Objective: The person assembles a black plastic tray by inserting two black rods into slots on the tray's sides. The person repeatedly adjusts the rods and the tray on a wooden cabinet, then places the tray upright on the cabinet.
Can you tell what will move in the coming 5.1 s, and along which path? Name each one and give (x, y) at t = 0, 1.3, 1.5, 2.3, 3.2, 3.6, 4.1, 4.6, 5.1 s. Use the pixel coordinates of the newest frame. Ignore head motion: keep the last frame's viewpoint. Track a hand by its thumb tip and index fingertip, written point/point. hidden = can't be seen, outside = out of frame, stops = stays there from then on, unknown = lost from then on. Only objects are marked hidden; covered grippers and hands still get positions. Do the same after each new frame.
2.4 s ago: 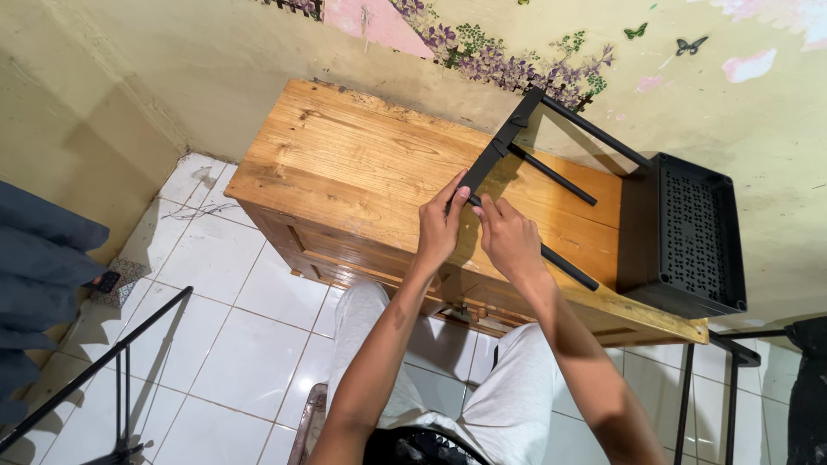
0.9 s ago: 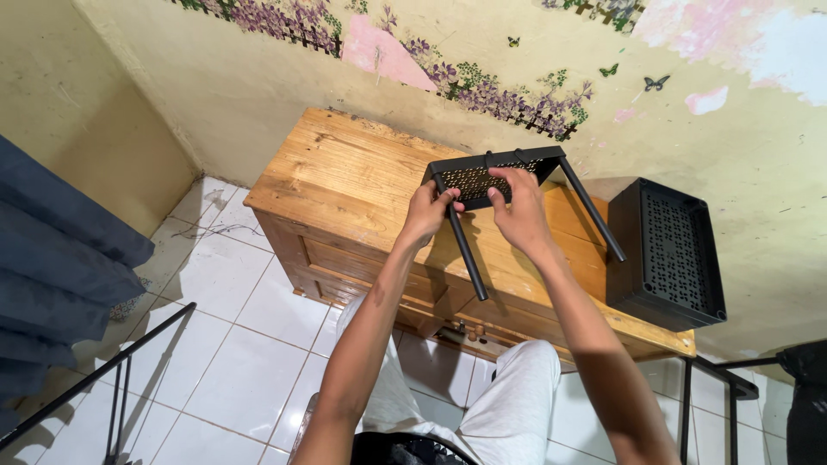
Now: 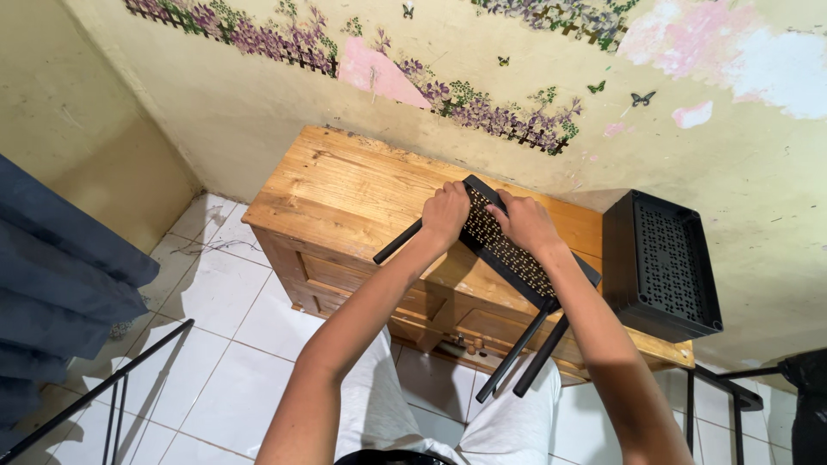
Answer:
shallow black perforated tray: (519, 248) (511, 257) (510, 258) (517, 264) (512, 235) (511, 231) (514, 228) (521, 233) (510, 222)
black rod: (416, 229) (415, 212) (414, 211) (416, 208) (418, 222) (421, 214) (423, 215) (421, 217) (412, 216)
small black hook: hidden hidden hidden hidden hidden hidden hidden (569, 216) (641, 258)
left hand: (455, 200)/(452, 194) (462, 193)/(457, 186) (473, 188)/(458, 188) (487, 209)/(503, 178) (511, 218)/(517, 197) (523, 216)/(520, 195) (511, 200)/(524, 191) (531, 219)/(552, 206) (571, 255)/(585, 241)
right hand: (488, 207)/(499, 192) (488, 206)/(506, 205) (488, 207)/(505, 205) (495, 224)/(509, 184) (540, 239)/(545, 216) (534, 234)/(549, 212) (540, 235)/(548, 215) (558, 225)/(567, 209) (629, 262)/(644, 249)

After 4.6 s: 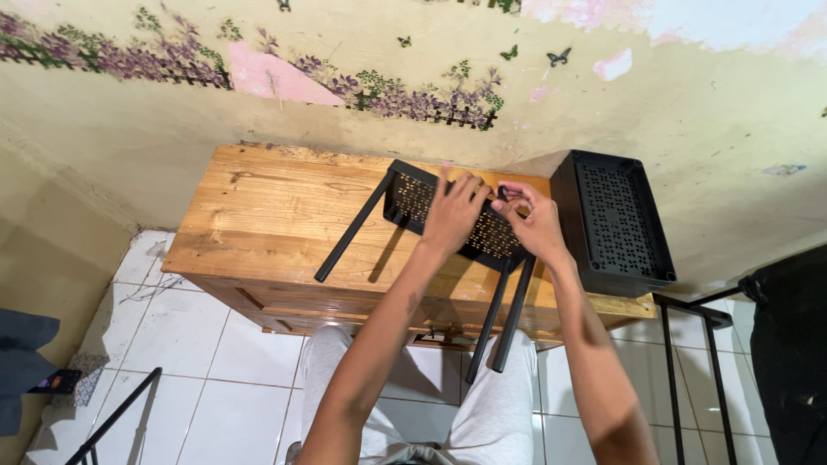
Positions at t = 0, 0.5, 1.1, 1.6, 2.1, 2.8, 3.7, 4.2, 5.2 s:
small black hook: (503, 194) (582, 220) (591, 222) (599, 224) stops
small black hook: hidden (441, 184) (448, 180) (448, 184) (448, 188) hidden hidden (496, 199) (559, 214)
left hand: (469, 203)/(486, 185) (515, 232)/(525, 214) (519, 228)/(530, 211) (475, 218)/(487, 199) (439, 195)/(440, 181) (452, 188)/(457, 186) (478, 200)/(480, 197) (495, 188)/(501, 188) (532, 219)/(531, 215)
right hand: (494, 205)/(501, 186) (573, 225)/(585, 208) (566, 227)/(570, 207) (491, 214)/(492, 197) (478, 213)/(482, 198) (468, 207)/(479, 194) (475, 215)/(477, 197) (490, 204)/(491, 198) (564, 215)/(564, 211)

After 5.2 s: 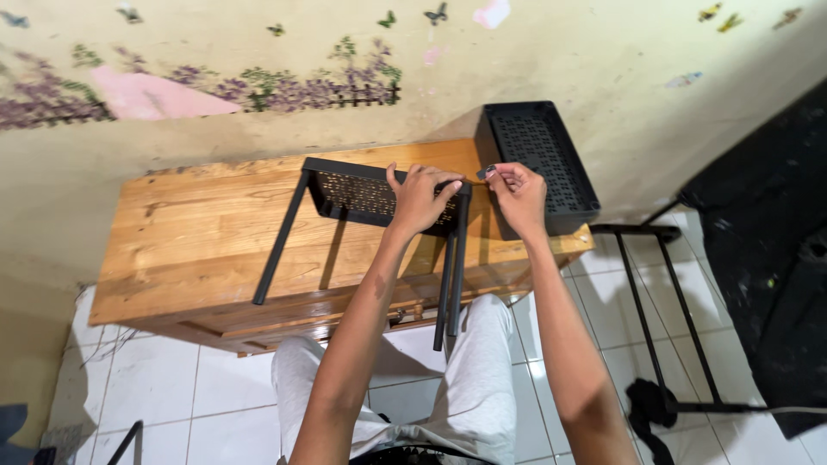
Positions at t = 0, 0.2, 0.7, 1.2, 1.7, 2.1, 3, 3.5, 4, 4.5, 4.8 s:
shallow black perforated tray: (385, 196) (395, 190) (414, 187) (401, 190) (405, 201) (374, 199) (366, 208) (363, 205) (366, 207) (363, 225) (363, 225)
black rod: (283, 236) (293, 218) (309, 204) (297, 222) (307, 244) (284, 255) (273, 244) (257, 237) (257, 246) (254, 231) (253, 227)
small black hook: (486, 172) (537, 172) hidden hidden hidden hidden hidden hidden hidden hidden hidden
left hand: (460, 184)/(460, 180) (487, 186)/(486, 184) (507, 187)/(503, 189) (462, 182)/(473, 172) (388, 172)/(362, 146) (338, 174)/(324, 152) (282, 211)/(270, 197) (282, 189)/(265, 187) (283, 189)/(279, 200) (285, 195)/(274, 178) (292, 181)/(282, 179)
right hand: (490, 172)/(490, 168) (536, 174)/(539, 169) (568, 188)/(565, 178) (467, 189)/(477, 159) (462, 190)/(452, 169) (407, 185)/(404, 167) (306, 192)/(330, 183) (304, 178)/(332, 172) (305, 182)/(335, 178) (310, 181)/(340, 179) (313, 178)/(341, 176)

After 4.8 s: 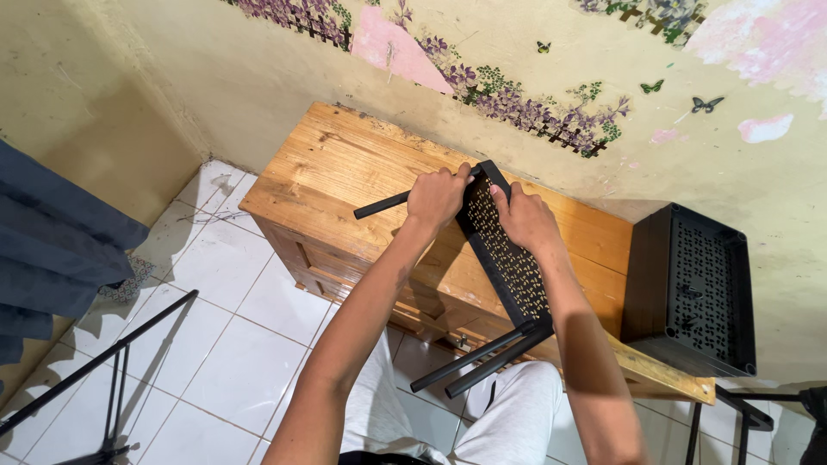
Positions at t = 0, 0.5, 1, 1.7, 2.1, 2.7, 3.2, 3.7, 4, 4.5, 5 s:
left hand: (470, 178)/(460, 171) (472, 175)/(460, 172) (471, 174)/(453, 174) (464, 180)/(465, 164) (480, 172)/(459, 173) (477, 179)/(455, 181) (456, 185)/(457, 169) (453, 176)/(450, 181) (454, 191)/(453, 184) (466, 180)/(466, 170) (477, 172)/(467, 174)
right hand: (494, 187)/(512, 198) (494, 188)/(503, 155) (492, 190)/(492, 160) (500, 190)/(500, 159) (499, 189)/(501, 159) (497, 194)/(499, 158) (497, 195)/(500, 160) (492, 211)/(498, 160) (491, 213)/(499, 160) (491, 216)/(498, 162) (503, 219)/(498, 158)

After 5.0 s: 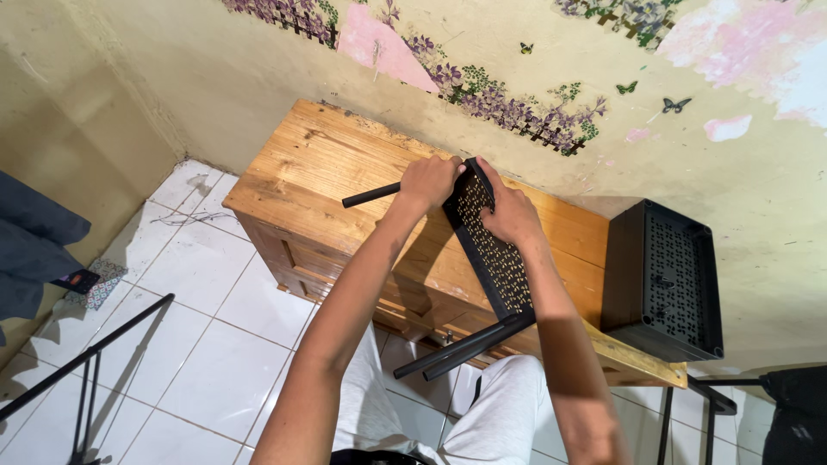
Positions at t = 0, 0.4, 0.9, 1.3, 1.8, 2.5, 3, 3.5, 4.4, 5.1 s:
left hand: (461, 168)/(451, 171) (440, 182)/(453, 160) (458, 169)/(446, 172) (458, 174)/(446, 174) (443, 180)/(445, 164) (445, 181)/(446, 166) (458, 175)/(454, 164) (440, 182)/(447, 164) (462, 176)/(448, 177) (455, 172)/(443, 176)

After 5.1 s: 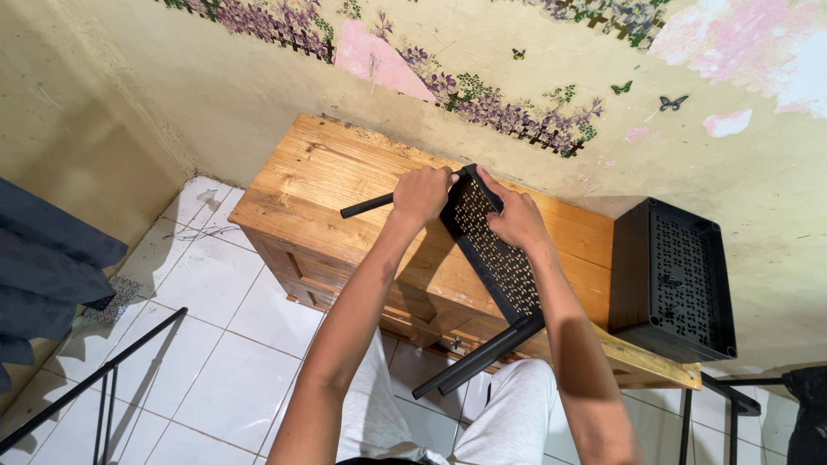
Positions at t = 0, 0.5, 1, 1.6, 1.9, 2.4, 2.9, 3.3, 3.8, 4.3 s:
black rod: (398, 196) (402, 194) (401, 193) (403, 194) (401, 195) (401, 198) (399, 201) (399, 204) (397, 211) (404, 219)
left hand: (455, 178)/(443, 182) (437, 186)/(439, 177) (448, 179)/(436, 182) (445, 182)/(432, 182) (447, 181)/(429, 187) (447, 183)/(434, 184) (438, 187)/(438, 178) (449, 185)/(434, 189) (446, 187)/(432, 195) (447, 189)/(440, 185)

